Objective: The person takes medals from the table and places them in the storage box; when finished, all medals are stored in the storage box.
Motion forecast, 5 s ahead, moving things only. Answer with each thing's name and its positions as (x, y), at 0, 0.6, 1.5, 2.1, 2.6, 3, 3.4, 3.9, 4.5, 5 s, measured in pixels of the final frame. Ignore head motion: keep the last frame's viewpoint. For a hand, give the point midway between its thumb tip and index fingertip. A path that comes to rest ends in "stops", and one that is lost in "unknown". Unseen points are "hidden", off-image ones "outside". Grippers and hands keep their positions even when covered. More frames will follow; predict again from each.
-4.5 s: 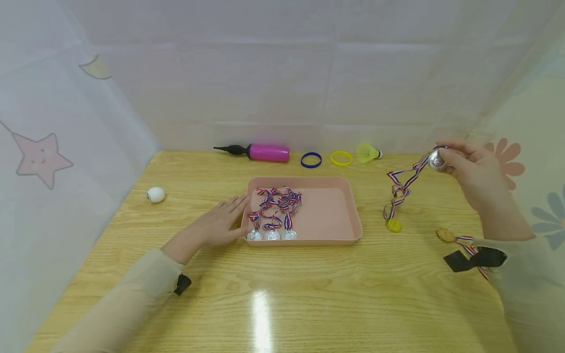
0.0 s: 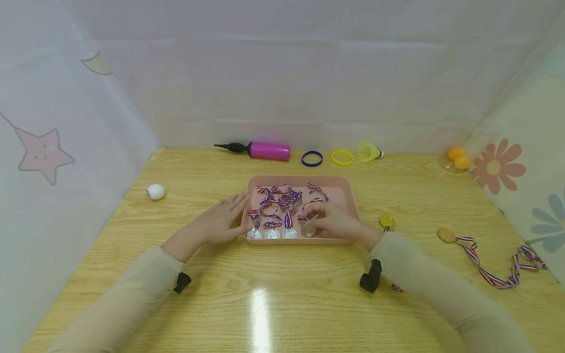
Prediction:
gold medal with striped ribbon: (387, 223) (387, 223) (387, 223) (387, 223) (387, 223) (388, 220) (395, 222) (408, 221) (416, 219) (426, 185)
right hand: (296, 223) (296, 229) (299, 227) (343, 201) (377, 215) (378, 223) (381, 227) (391, 229) (401, 212) (416, 170)

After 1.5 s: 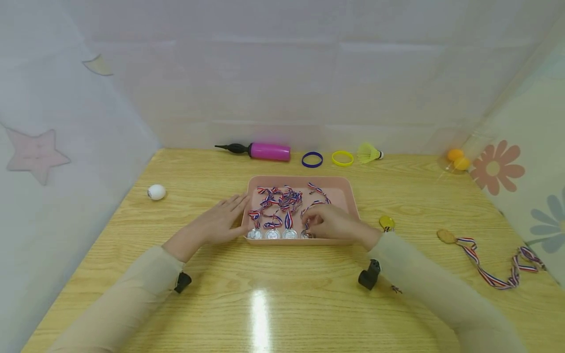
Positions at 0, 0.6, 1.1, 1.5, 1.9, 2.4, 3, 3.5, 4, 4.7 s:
gold medal with striped ribbon: (387, 223) (387, 223) (387, 223) (387, 221) (395, 222) (407, 222) (416, 220) (426, 185) (407, 169) (340, 196)
right hand: (299, 227) (343, 202) (377, 216) (378, 224) (380, 227) (391, 230) (400, 213) (416, 171) (396, 154) (325, 181)

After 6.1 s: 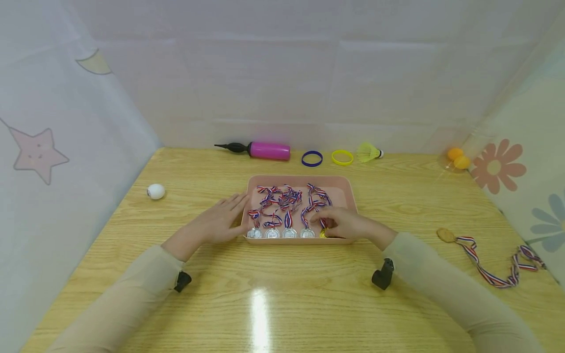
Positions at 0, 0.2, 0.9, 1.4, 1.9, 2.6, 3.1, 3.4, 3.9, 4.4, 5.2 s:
bronze medal with striped ribbon: (446, 234) (446, 234) (446, 234) (446, 234) (446, 235) (449, 237) (454, 227) (456, 221) (465, 209) (474, 180) (418, 116)
right hand: (311, 228) (312, 226) (349, 204) (422, 199) (444, 226) (441, 232) (448, 223) (454, 220) (461, 203) (470, 175) (413, 107)

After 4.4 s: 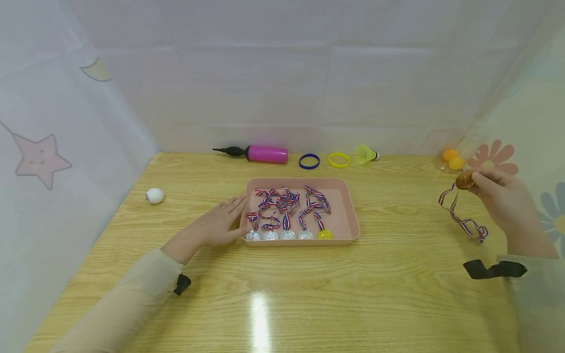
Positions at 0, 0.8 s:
bronze medal with striped ribbon: (465, 180) (410, 120)
right hand: (462, 175) (405, 111)

